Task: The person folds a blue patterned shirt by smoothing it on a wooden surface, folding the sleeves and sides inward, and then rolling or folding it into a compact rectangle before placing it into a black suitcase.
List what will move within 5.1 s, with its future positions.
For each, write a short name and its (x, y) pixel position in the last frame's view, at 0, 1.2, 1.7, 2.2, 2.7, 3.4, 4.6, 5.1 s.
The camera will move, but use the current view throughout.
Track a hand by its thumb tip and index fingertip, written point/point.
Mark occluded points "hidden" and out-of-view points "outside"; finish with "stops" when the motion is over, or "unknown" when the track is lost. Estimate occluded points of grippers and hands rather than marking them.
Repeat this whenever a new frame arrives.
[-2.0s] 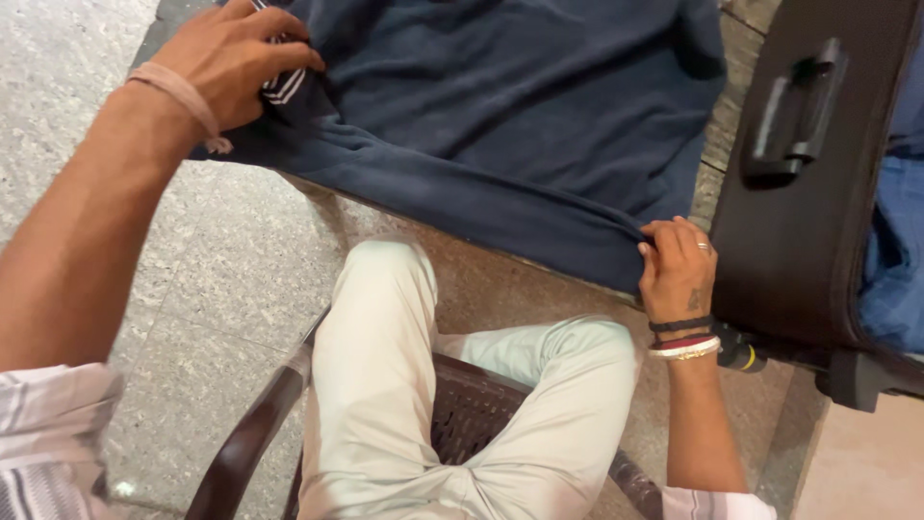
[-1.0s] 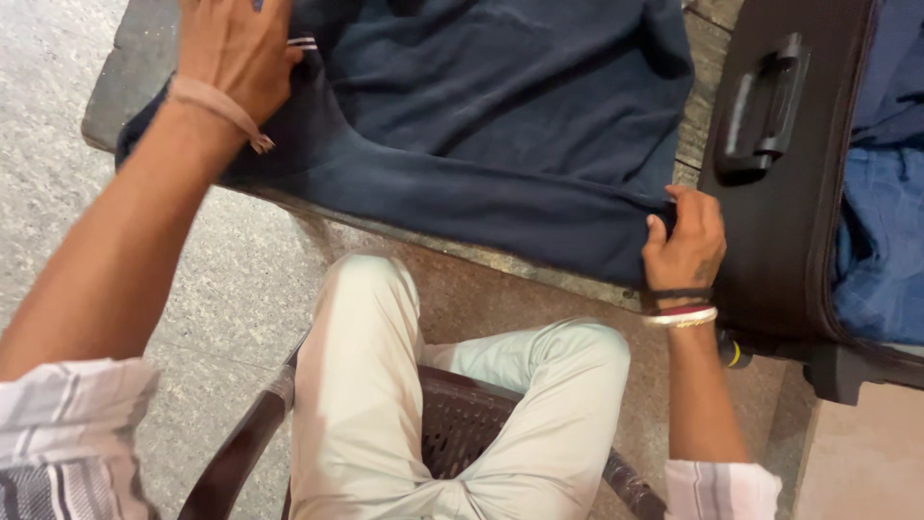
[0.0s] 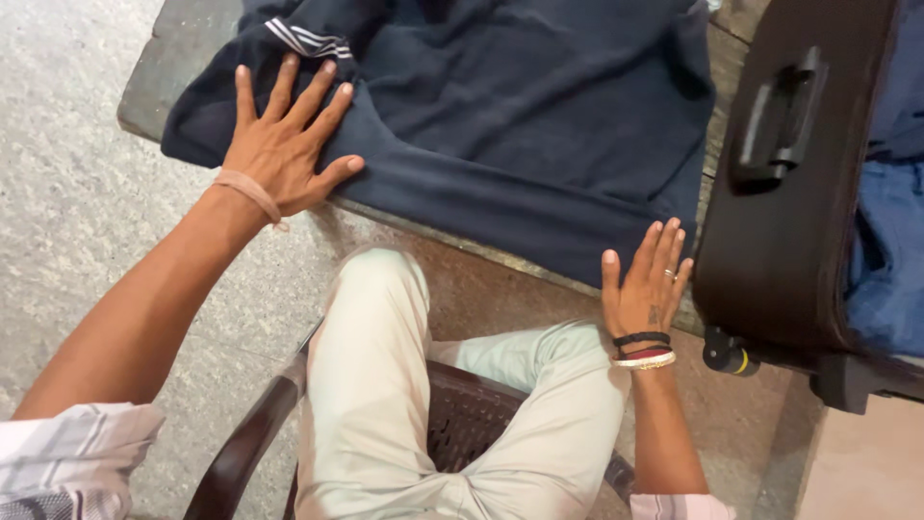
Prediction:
navy shirt with white-striped trim: (469, 98) (488, 96) (474, 121) (476, 118) (479, 116) (485, 128) hidden (467, 105)
left hand: (358, 163)/(344, 87) (378, 183)/(373, 108) (504, 277)/(520, 224) (368, 212)/(413, 182) (302, 182)/(313, 149) (291, 146)/(312, 93) unknown
right hand: (607, 255)/(658, 223) (622, 255)/(673, 225) (516, 279)/(540, 235) (596, 289)/(592, 251) (650, 311)/(655, 274) (593, 327)/(636, 266) (649, 118)/(669, 93) (692, 73)/(695, 59)

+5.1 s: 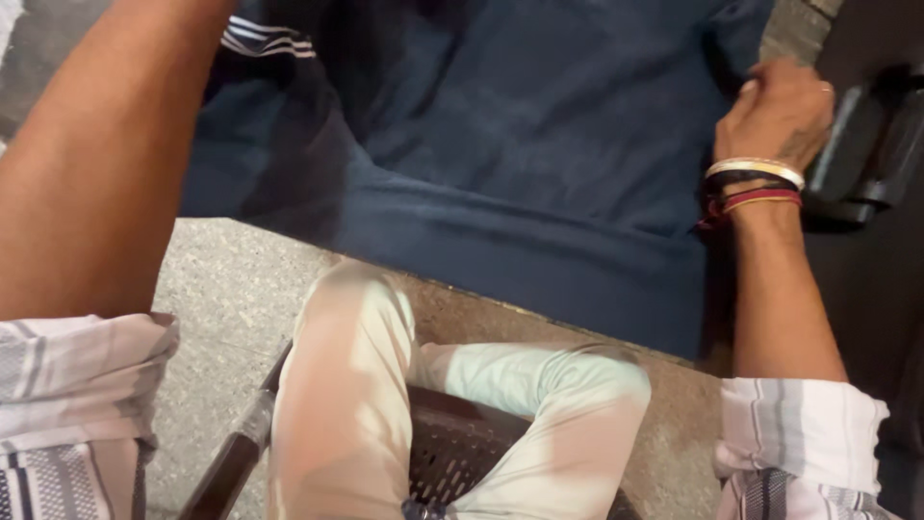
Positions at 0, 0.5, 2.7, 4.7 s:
navy shirt with white-striped trim: (469, 123) (443, 125) (442, 148) (485, 160)
right hand: (745, 95)/(750, 80) (805, 178)/(807, 155) (776, 274)/(763, 216) (701, 226)/(702, 242)

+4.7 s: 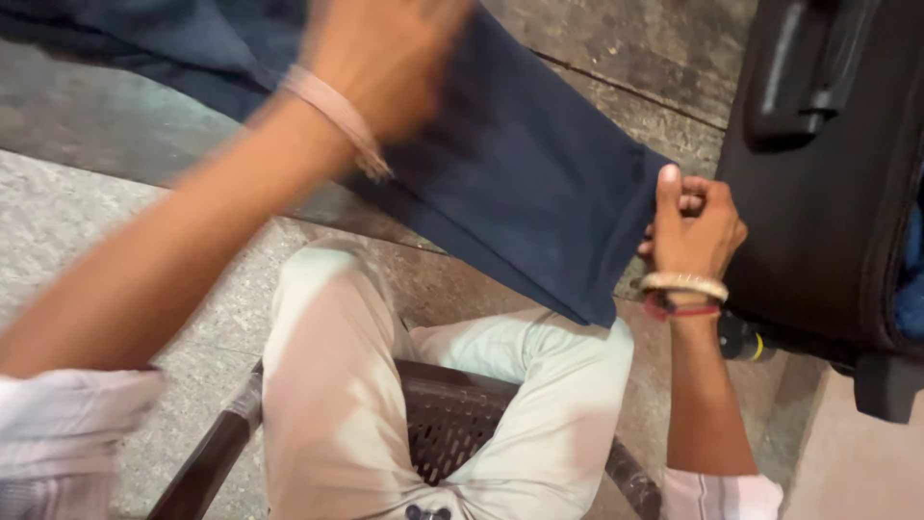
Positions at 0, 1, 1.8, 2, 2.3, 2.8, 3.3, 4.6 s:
navy shirt with white-striped trim: (455, 123) (363, 87) (381, 123) (397, 153) (462, 204) (607, 32) (518, 37) (491, 52)
left hand: (456, 73)/(467, 29) (440, 186)/(439, 136) (155, 7)/outside (167, 12)/outside outside outside (399, 169)/(397, 108) (417, 308)/(392, 240)
right hand: (667, 170)/(670, 188) (612, 246)/(640, 244) (589, 286)/(624, 278) (566, 351)/(570, 325) (559, 414)/(562, 376) (524, 358)/(536, 332) (550, 340)/(548, 332) (569, 307)/(583, 269)

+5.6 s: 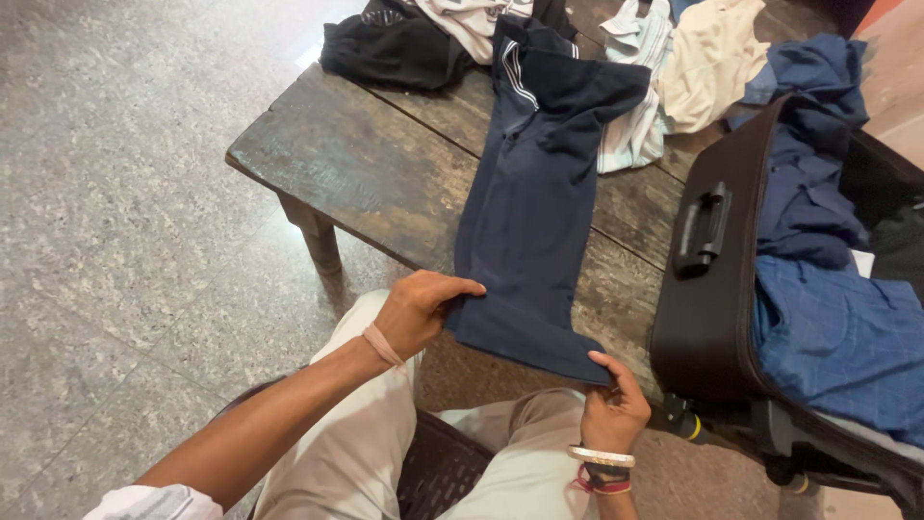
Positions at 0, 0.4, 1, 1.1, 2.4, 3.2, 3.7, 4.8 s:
left hand: (451, 299)/(477, 286) (443, 313)/(472, 295) (469, 295)/(468, 287) (474, 287)/(465, 278) (466, 300)/(508, 281) (441, 282)/(483, 273) (455, 261)/(484, 249) (460, 254)/(488, 246)
right hand: (589, 384)/(594, 351) (584, 374)/(597, 367) (588, 361)/(589, 359) (592, 347)/(593, 347) (542, 349)/(533, 306) (570, 360)/(552, 315) (571, 321)/(569, 297) (575, 318)/(576, 299)

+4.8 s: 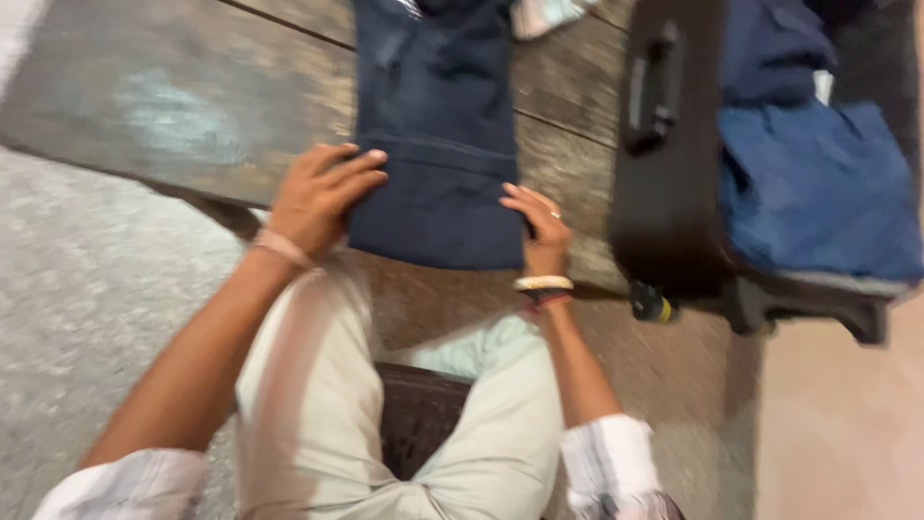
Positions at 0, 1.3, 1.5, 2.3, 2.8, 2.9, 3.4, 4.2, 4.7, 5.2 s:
navy shirt with white-striped trim: (436, 108) (441, 113) (437, 113) (430, 132) (419, 143) (406, 119) (405, 102) (410, 98) (415, 99) (417, 103)
left hand: (351, 195)/(379, 174) (352, 205)/(360, 174) (336, 192)/(354, 172) (339, 215)/(361, 205) (320, 226)/(338, 209) (318, 177)/(314, 189) (321, 163)/(299, 161) (436, 191)/(431, 134) (434, 134)/(406, 74) (425, 165)/(400, 102)
right hand: (512, 216)/(506, 196) (508, 212)/(502, 195) (508, 214)/(502, 194) (500, 231)/(496, 224) (503, 235)/(494, 222) (490, 213)/(493, 207) (493, 181)/(493, 174) (411, 230)/(440, 168) stops

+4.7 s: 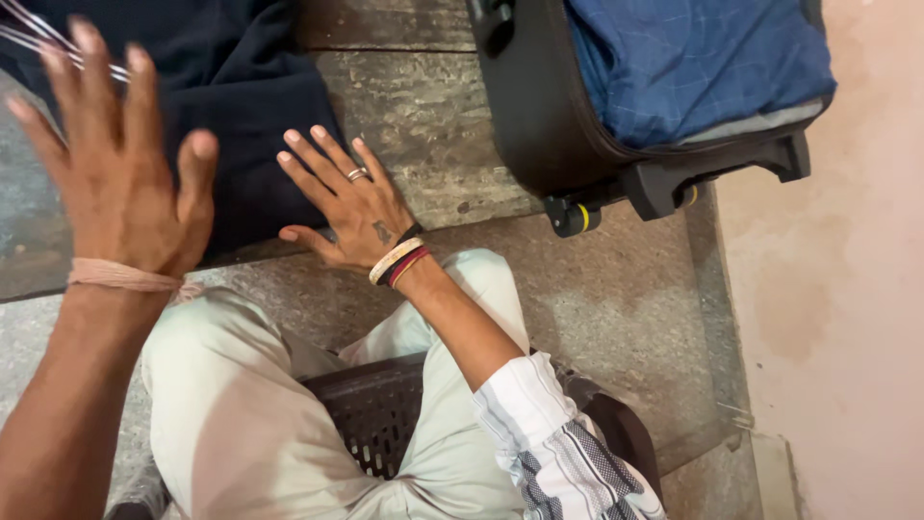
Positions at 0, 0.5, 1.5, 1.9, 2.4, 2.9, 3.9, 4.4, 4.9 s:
navy shirt with white-striped trim: (195, 84) (195, 89) (179, 86) (197, 90) (175, 97) (187, 94) (203, 112) (196, 118) (204, 160)
left hand: (203, 133)/(137, 61) (241, 167)/(174, 96) (240, 169)/(203, 104) (233, 158)/(197, 95) (227, 192)/(186, 126) (222, 161)/(176, 100) (207, 130)/(173, 84) (164, 137)/(108, 103) (175, 317)/(193, 265)
right hand: (280, 236)/(284, 154) (277, 239)/(279, 161) (278, 232)/(279, 161) (258, 173)/(245, 112) (253, 199)/(240, 138) (238, 173)/(220, 110) (225, 136)/(214, 82) (237, 226)/(242, 135) (374, 255)/(330, 229)

